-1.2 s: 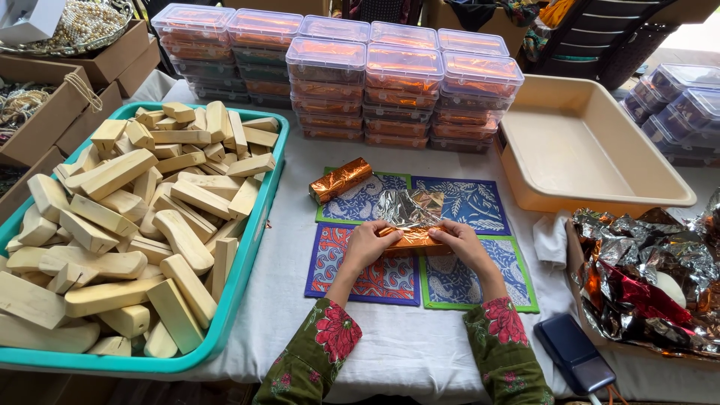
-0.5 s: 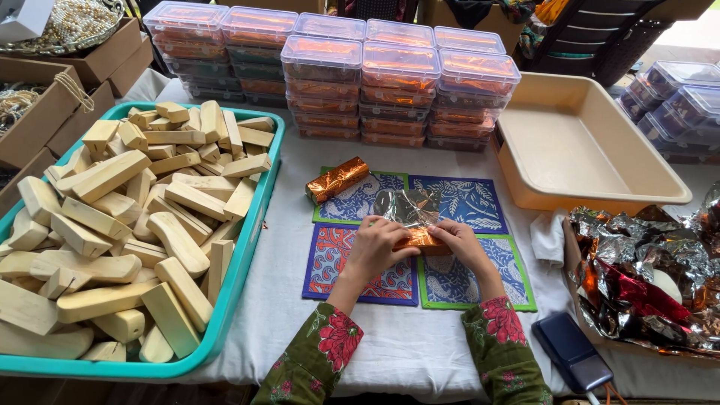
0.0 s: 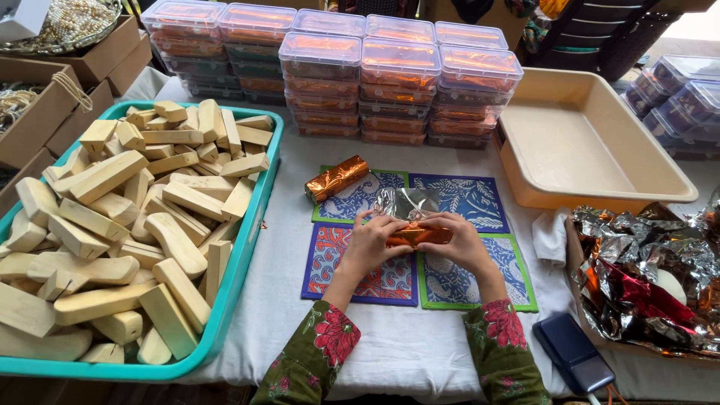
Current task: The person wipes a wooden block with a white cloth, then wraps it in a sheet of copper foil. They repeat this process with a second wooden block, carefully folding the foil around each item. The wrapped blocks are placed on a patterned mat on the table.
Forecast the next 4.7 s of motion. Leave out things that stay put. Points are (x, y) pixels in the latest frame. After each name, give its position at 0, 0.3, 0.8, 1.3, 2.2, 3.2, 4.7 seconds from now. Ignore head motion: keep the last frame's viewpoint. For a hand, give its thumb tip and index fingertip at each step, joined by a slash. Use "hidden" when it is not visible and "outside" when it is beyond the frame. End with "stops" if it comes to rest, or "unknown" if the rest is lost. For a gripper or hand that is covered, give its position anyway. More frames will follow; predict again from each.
left hand: (409, 247)/(407, 223) (402, 248)/(404, 219) (406, 240)/(390, 211) (391, 219)/(388, 216) (400, 227)/(396, 218) (399, 231)/(398, 228) (392, 248)/(388, 226)
right hand: (420, 245)/(421, 223) (428, 248)/(421, 219) (427, 253)/(424, 223) (425, 255)/(420, 223) (431, 231)/(441, 202) (421, 237)/(420, 229) (423, 240)/(421, 226)

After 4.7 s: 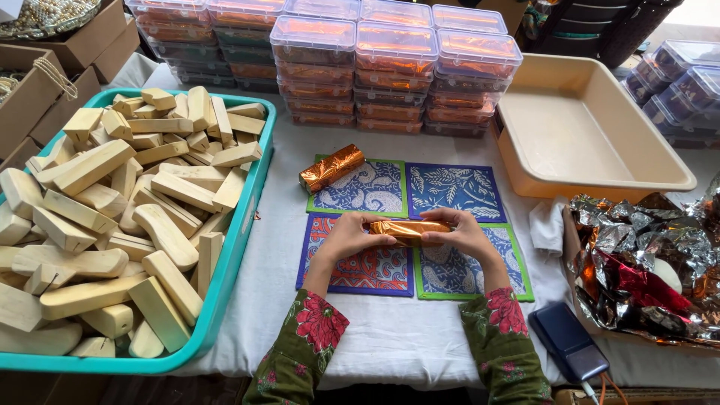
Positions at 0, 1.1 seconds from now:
wooden block in copper foil: (409, 231) (360, 187)
left hand: (392, 243)/(388, 220) (349, 190)/(327, 180)
right hand: (423, 234)/(421, 220) (375, 181)/(375, 164)

